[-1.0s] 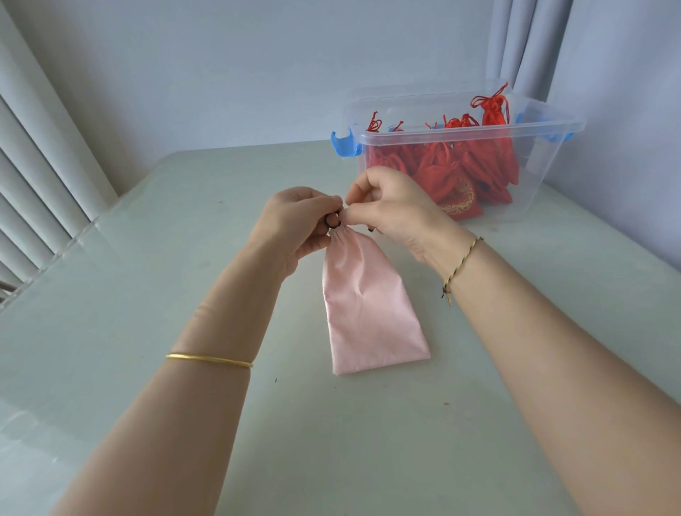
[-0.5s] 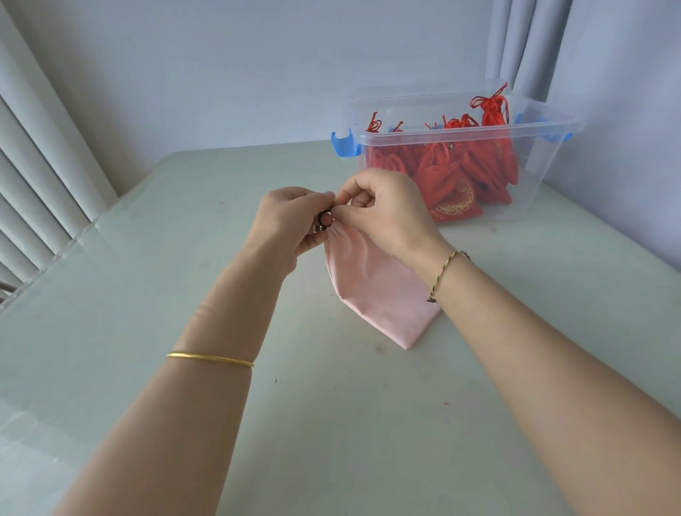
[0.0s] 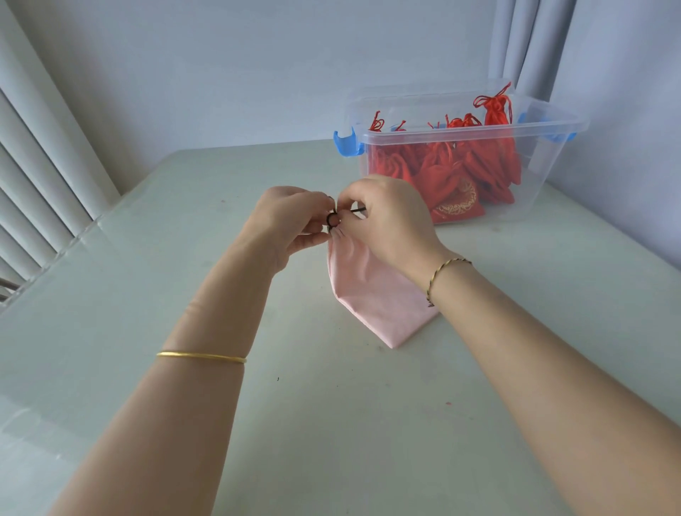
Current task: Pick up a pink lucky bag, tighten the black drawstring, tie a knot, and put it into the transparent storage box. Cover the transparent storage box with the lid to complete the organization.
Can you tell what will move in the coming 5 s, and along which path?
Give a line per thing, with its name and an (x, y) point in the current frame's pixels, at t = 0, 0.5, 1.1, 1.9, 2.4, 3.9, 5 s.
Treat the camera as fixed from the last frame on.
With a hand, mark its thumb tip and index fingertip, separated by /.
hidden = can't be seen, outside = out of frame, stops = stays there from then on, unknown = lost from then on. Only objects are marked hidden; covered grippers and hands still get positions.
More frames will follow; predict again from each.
pink drawstring lucky bag: (375, 285) (362, 281) (370, 284) (379, 278) (357, 265) (411, 140) (411, 140)
transparent box lid with blue handle: (434, 128) (434, 128) (434, 128) (434, 128) (434, 128) (428, 117) (469, 99)
left hand: (334, 208)/(335, 209) (332, 198)/(328, 175) (334, 196)/(337, 185) (342, 194)/(342, 196) (310, 185)/(314, 189) (376, 87)/(367, 66) (413, 108)/(413, 94)
right hand: (341, 208)/(338, 208) (353, 203)/(349, 203) (350, 200)/(367, 210) (347, 191)/(345, 193) (368, 187)/(365, 189) (508, 67)/(515, 61) (562, 83)/(557, 100)

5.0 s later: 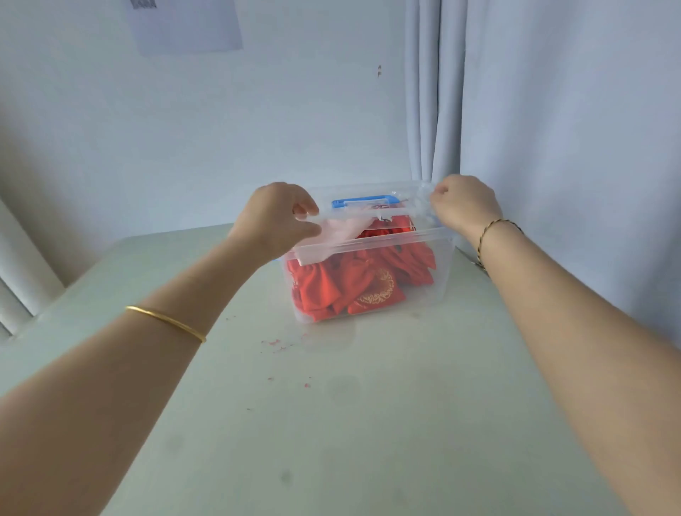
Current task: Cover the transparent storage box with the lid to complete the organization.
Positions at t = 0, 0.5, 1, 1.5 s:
left hand: (313, 225)/(314, 211) (275, 229)/(287, 232) (278, 228)/(259, 223) (274, 224)/(254, 198)
right hand: (443, 194)/(441, 208) (452, 212)/(451, 215) (443, 208)/(452, 214) (453, 205)/(469, 181)

